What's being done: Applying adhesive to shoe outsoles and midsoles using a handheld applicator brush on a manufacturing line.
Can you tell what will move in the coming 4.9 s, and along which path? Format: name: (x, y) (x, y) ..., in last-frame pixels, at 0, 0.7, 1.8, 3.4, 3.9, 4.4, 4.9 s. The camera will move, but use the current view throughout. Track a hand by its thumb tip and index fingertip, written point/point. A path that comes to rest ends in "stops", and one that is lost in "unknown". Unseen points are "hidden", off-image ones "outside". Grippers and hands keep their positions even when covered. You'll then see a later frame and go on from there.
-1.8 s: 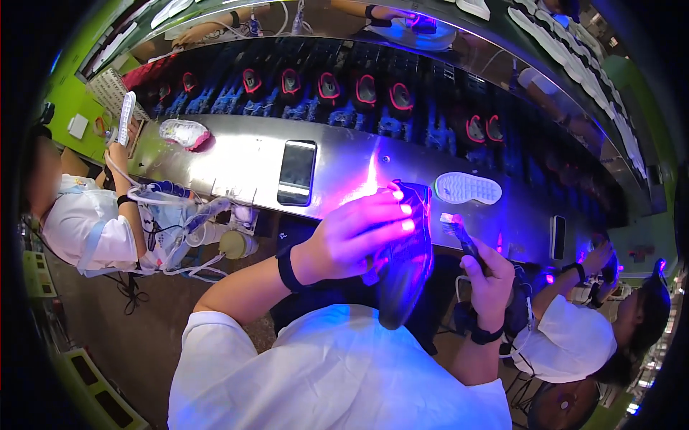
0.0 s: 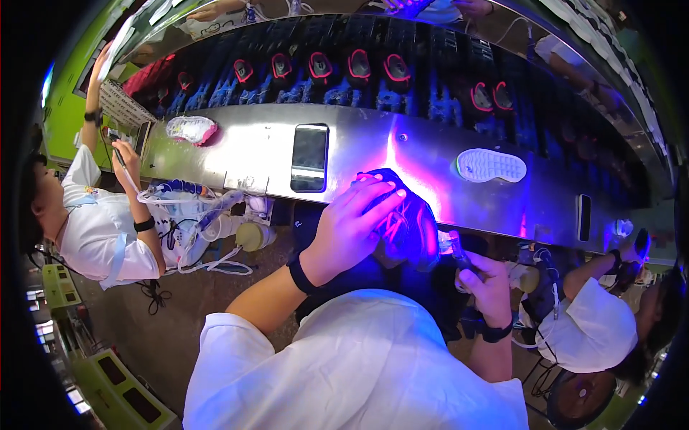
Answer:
black adhesive applicator brush: (459, 254) (478, 245) (466, 248) (484, 226) (490, 247) (467, 246) (505, 220)
black shoe upper with red laces: (404, 220) (416, 229) (428, 235) (426, 221) (419, 239) (426, 170) (402, 74)
left hand: (379, 222)/(402, 195) (388, 238)/(404, 209) (425, 253)/(429, 237) (399, 209)/(434, 234) (410, 212)/(444, 220) (423, 189)/(415, 140) (409, 59)/(395, 59)
right hand: (458, 272)/(454, 252) (481, 263)/(483, 240) (466, 265)/(467, 246) (490, 244)/(493, 217) (481, 256)/(485, 232) (468, 261)/(468, 241) (501, 240)/(503, 225)

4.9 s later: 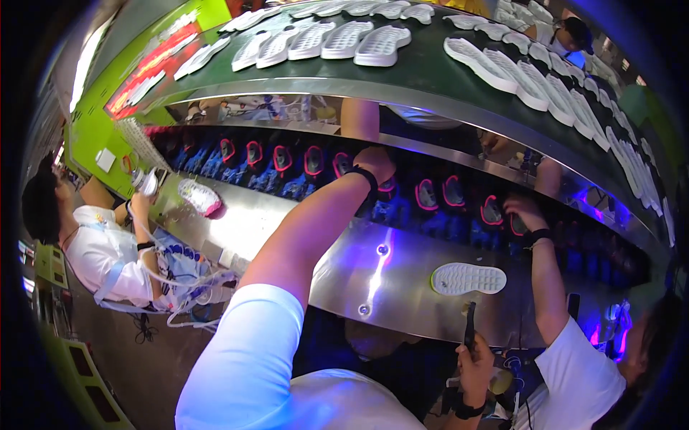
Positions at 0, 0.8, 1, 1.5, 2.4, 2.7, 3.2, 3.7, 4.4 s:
black adhesive applicator brush: (469, 326) (479, 303) (480, 303) (486, 303) (491, 346) (475, 333) (465, 358) (474, 355) (461, 371)
black shoe upper with red laces: (453, 190) (453, 190) (453, 190) (462, 202) (420, 365) (410, 388) (430, 368) (454, 359) (420, 350)
left hand: (398, 162)/(386, 160) (422, 202)/(425, 163) (420, 205)/(423, 166) (455, 229)/(455, 180) (405, 356)/(430, 323) (397, 371)/(417, 368) (405, 359)/(427, 364) (421, 355)/(445, 359) (394, 341)/(422, 322)
right hand: (462, 345)/(468, 330) (470, 322)/(475, 308) (471, 321)/(477, 307) (475, 322)/(480, 308) (482, 365)/(491, 347) (472, 352)/(481, 333) (460, 374)/(463, 357) (474, 369)/(477, 352) (457, 387)/(457, 370)

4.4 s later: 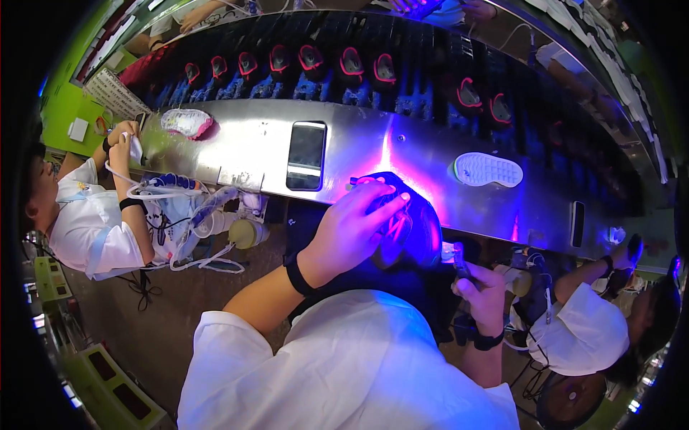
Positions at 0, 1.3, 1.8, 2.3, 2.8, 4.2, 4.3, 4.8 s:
black adhesive applicator brush: (460, 263) (478, 227) (475, 229) (489, 268) (495, 246) (490, 241) (500, 236) (505, 229)
black shoe upper with red laces: (407, 224) (428, 228) (438, 238) (454, 213) (441, 231) (438, 131) (425, 101) (402, 77)
left hand: (379, 227)/(408, 198) (425, 255)/(429, 227) (432, 246)/(435, 232) (447, 222)/(444, 198) (421, 208)/(436, 221) (440, 116)/(432, 113) (431, 93)/(411, 95) (419, 61)/(411, 50)
right hand: (457, 281)/(455, 264) (476, 245)/(476, 229) (469, 248)/(473, 229) (488, 286)/(489, 269) (501, 267)/(506, 245) (484, 260)/(485, 243) (494, 256)/(496, 239) (496, 245)/(500, 230)

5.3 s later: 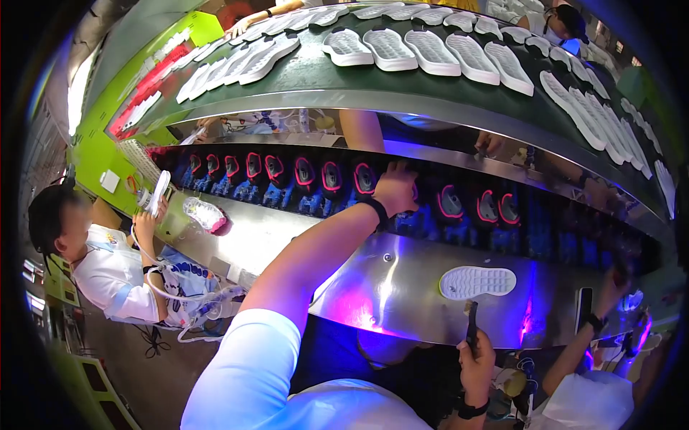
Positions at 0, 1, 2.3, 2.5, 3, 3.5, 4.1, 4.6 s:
black adhesive applicator brush: (472, 327) (494, 332) (467, 375) (476, 380) (475, 371) (467, 375) (476, 359) (480, 348)
black shoe upper with red laces: (450, 201) (405, 288) (427, 398) (447, 389) (441, 370) (413, 365) (423, 361) (436, 365)
left hand: (414, 208)/(416, 175) (397, 311)/(394, 271) (406, 370)/(428, 374) (417, 368)/(440, 372) (412, 352)/(440, 342) (388, 350)/(413, 326) (403, 373)/(422, 339) (423, 379)/(432, 359)
right hand: (460, 344)/(467, 329) (485, 350)/(494, 330) (463, 394)/(469, 369) (474, 396)/(476, 372) (470, 386)/(471, 365) (460, 392)/(465, 371) (469, 378)/(471, 355) (477, 364)/(480, 342)

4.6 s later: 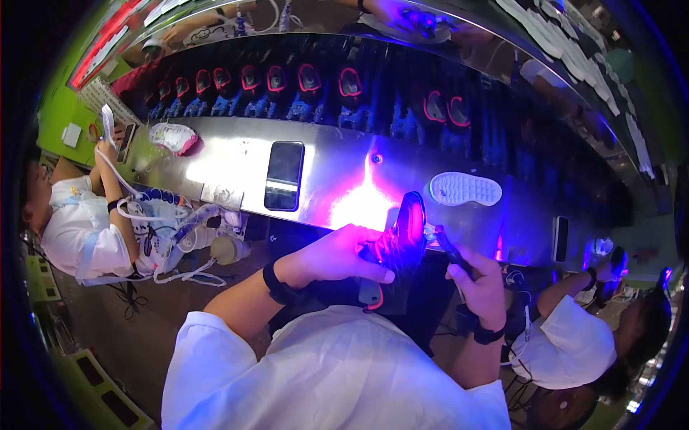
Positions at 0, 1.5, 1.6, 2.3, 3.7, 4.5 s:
black adhesive applicator brush: (450, 249) (462, 263) (460, 263) (440, 245) (480, 250) (477, 244)
black shoe upper with red laces: (398, 249) (385, 248) (380, 249) (361, 248) (378, 78) (380, 73)
left hand: (388, 280)/(397, 258) (381, 221)/(393, 230) (379, 223)/(392, 233) (360, 233)/(395, 255) (376, 81)/(363, 78) (364, 105)/(372, 75)
right hand: (449, 269)/(449, 243) (462, 285)/(465, 258) (460, 284)/(463, 257) (440, 262)/(441, 233) (470, 264)/(475, 249) (469, 261)/(474, 245)

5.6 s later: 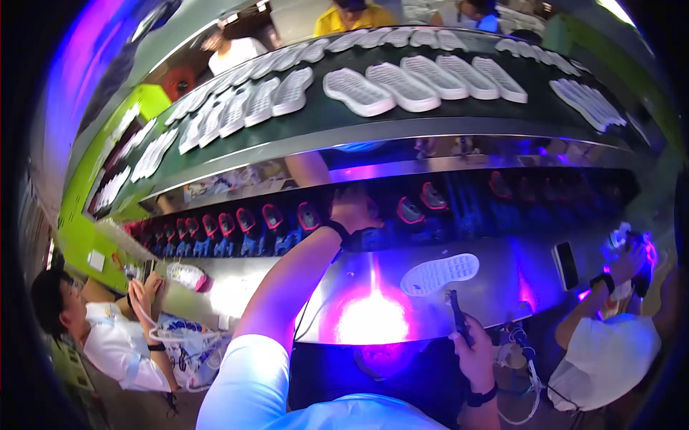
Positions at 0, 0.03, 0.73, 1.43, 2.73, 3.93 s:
black adhesive applicator brush: (459, 316) (460, 317) (457, 314) (428, 329) (446, 364) (458, 325)
black shoe upper with red laces: (364, 207) (365, 209) (369, 302) (355, 383) (381, 356) (402, 347)
left hand: (378, 221)/(361, 183) (381, 221)/(365, 184) (363, 326)/(358, 289) (353, 374)/(360, 373) (366, 354)/(379, 336) (401, 374)/(407, 345)
right hand: (455, 335)/(461, 318) (457, 335)/(462, 317) (450, 333)/(453, 315) (429, 345)/(429, 320) (443, 380)/(441, 359) (458, 339)/(457, 319)

